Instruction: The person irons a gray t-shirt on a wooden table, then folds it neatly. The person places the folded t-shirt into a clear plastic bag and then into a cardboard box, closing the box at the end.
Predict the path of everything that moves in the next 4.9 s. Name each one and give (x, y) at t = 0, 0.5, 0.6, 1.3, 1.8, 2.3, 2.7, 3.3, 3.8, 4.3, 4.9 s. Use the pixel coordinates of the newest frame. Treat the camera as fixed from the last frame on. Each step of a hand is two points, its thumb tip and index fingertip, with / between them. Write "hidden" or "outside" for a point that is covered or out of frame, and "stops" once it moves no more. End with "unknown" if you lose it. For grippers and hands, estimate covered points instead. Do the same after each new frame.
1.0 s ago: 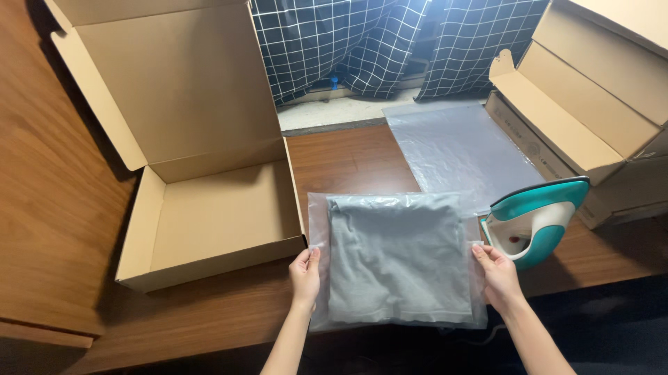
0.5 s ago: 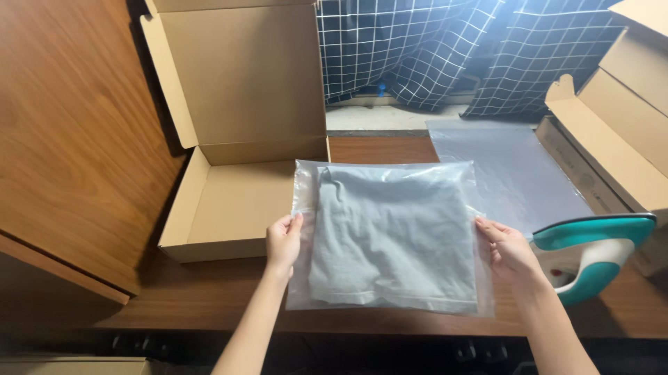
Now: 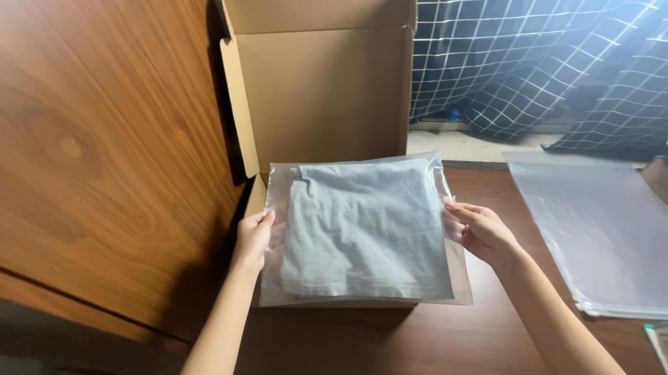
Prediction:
gray t-shirt in clear plastic bag: (362, 231) (329, 227) (328, 229) (326, 234) (328, 232) (358, 222) (357, 201) (358, 204) (358, 204) hidden hidden
brown cardboard mailer box: (329, 141) (329, 141) (329, 141) (329, 141) (313, 162) (341, 150) (341, 135) (329, 109) (313, 118) (315, 163) (332, 182)
left hand: (272, 213)/(272, 214) (265, 211)/(268, 214) (265, 213)/(268, 216) (262, 204)/(259, 187) (246, 211)/(248, 204) (281, 200)/(281, 191) (288, 171)/(282, 161) (283, 128)/(266, 109) (255, 102)/(251, 82) (253, 216)/(265, 202) (261, 251)/(278, 241)
right hand: (450, 207)/(446, 208) (387, 208)/(388, 207) (386, 213)/(386, 213) (382, 205)/(388, 193) (402, 203)/(400, 198) (435, 195)/(429, 195) (431, 173)/(435, 168) (435, 114)/(457, 99) (465, 100)/(477, 91) (467, 247)/(456, 216) (449, 267)/(435, 256)

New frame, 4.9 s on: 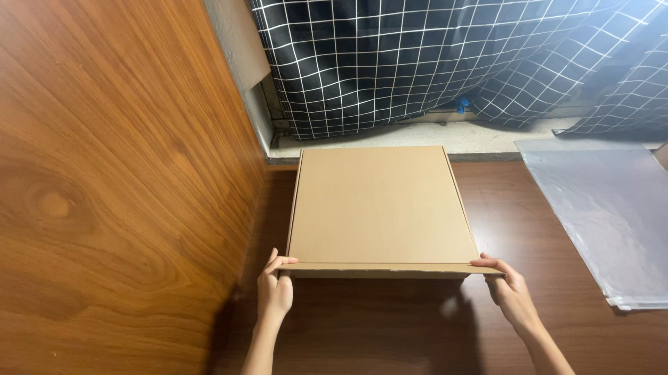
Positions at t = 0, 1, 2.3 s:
brown cardboard mailer box: (380, 214) (389, 196) (386, 199)
left hand: (283, 277)/(300, 263) (293, 248)/(277, 219) (297, 255)/(280, 227)
right hand: (490, 279)/(473, 266) (523, 245)/(508, 204) (490, 244)/(507, 215)

